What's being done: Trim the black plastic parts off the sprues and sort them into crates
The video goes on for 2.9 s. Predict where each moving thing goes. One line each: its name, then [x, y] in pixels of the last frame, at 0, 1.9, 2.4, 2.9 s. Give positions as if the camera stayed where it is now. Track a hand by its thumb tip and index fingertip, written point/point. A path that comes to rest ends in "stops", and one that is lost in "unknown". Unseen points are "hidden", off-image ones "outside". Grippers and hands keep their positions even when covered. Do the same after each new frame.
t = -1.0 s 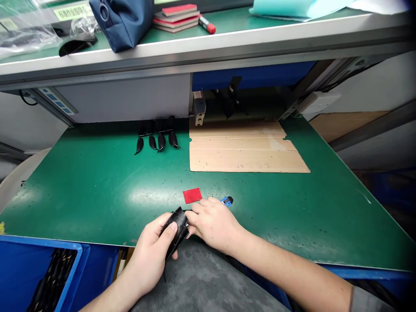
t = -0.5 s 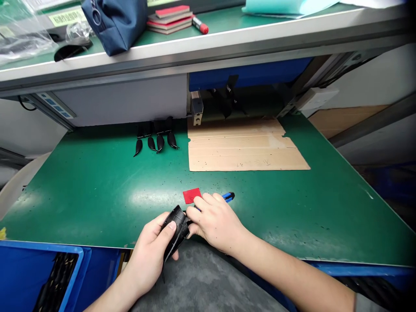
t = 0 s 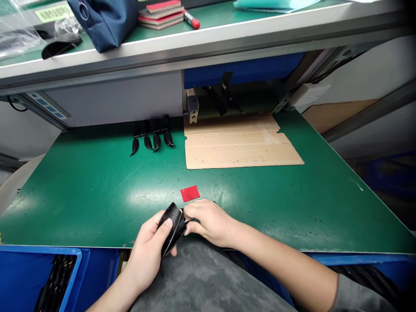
blue utility knife: [195, 217] outside hidden outside
pair of long curved black plastic parts: [172, 227] hidden hidden [228, 260]
right hand: [180, 232]/[189, 224] outside outside outside

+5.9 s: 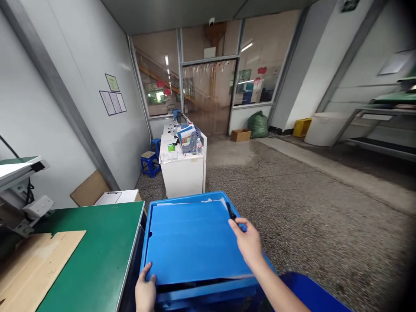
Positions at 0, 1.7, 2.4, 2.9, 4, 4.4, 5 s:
short curved black plastic part: [231, 212] [147, 289] [137, 295] [137, 295] hidden hidden hidden
empty shallow blue crate: [193, 243] [163, 266] [163, 266] [163, 266] hidden hidden hidden
left hand: [153, 275]/[152, 262] outside outside unknown
right hand: [232, 220]/[234, 222] [148, 281]/[146, 273] outside outside unknown

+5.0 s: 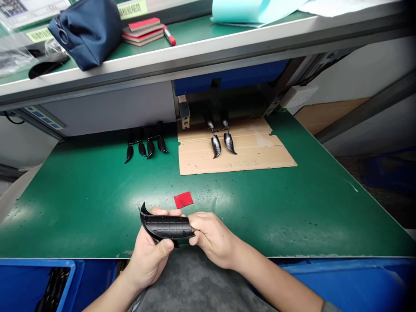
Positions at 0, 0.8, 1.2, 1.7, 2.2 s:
blue utility knife: [219, 217] [216, 214] [216, 218] [200, 222] [181, 228]
pair of long curved black plastic parts: [166, 226] [162, 214] [162, 217] [159, 218] [136, 220]
left hand: [169, 237]/[163, 212] [168, 219]/[159, 198] [170, 224]/[161, 205] [160, 224]/[155, 202] [140, 228]/[136, 208]
right hand: [194, 237]/[196, 240] [176, 226]/[183, 227] [177, 230]/[184, 232] [176, 243]/[175, 227] [167, 238]/[170, 228]

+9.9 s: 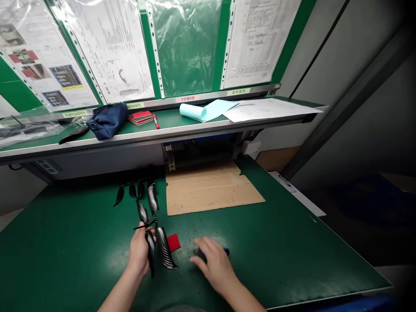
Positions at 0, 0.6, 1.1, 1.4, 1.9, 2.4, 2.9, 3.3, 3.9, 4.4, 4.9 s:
blue utility knife: [220, 250] [194, 247] stops
red sanding pad: [173, 243] [161, 248] [149, 268] [158, 246] [159, 244] [164, 256] [161, 252] [159, 249] stops
black plastic sprue: [150, 224] [109, 274] [122, 266] [127, 260] [134, 261] [125, 259] [149, 278] [152, 270] [141, 227] [112, 242] [121, 277]
pair of long curved black plastic parts: hidden hidden hidden hidden hidden hidden [153, 306] [160, 298] [149, 253] [97, 282] [95, 310]
pair of short curved black plastic parts: hidden hidden hidden hidden hidden hidden [163, 259] [168, 253] [177, 227] [150, 254] [149, 249]
left hand: [148, 223]/[151, 224] [122, 266]/[133, 264] [131, 265]/[137, 271] [135, 262]/[140, 268] [144, 256]/[148, 272] [138, 249]/[151, 249] [157, 264]/[159, 232] [152, 266]/[147, 266] [136, 232]/[134, 243] [108, 244]/[103, 257] [119, 266]/[116, 273]
right hand: [195, 257]/[194, 246] [155, 254]/[149, 242] [144, 272]/[135, 258] [148, 265]/[139, 251] [164, 248]/[153, 237] [166, 257]/[156, 254] [160, 268]/[162, 259] [170, 260]/[168, 256] [169, 227]/[170, 220] [151, 265]/[146, 247] [154, 271]/[149, 269]

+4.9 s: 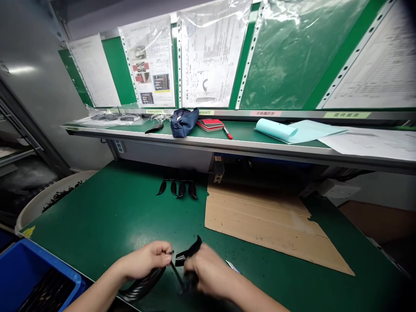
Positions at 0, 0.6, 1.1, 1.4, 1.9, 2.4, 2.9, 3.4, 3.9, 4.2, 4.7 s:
blue utility knife: [233, 267] [233, 267] [234, 269] [235, 270] [236, 272] [225, 277] [248, 272] [245, 285] [244, 276] [246, 272] [245, 282]
black plastic sprue: [174, 267] [174, 242] [77, 198] hidden hidden hidden hidden hidden hidden hidden hidden
pair of long curved black plastic parts: [146, 283] [183, 274] [184, 260] [184, 252] [187, 288] [197, 295] [198, 303] [204, 299] [196, 290] [196, 289] [196, 298]
left hand: [174, 256]/[166, 260] [181, 247]/[182, 246] [120, 203]/[124, 203] [184, 252]/[189, 252] [189, 268]/[199, 258] [202, 275]/[208, 292] [208, 290]/outside [206, 292]/outside [200, 271]/[206, 273] [199, 272]/[207, 273] [200, 284]/[210, 287]
right hand: [195, 279]/[190, 273] [186, 290]/[176, 268] unknown

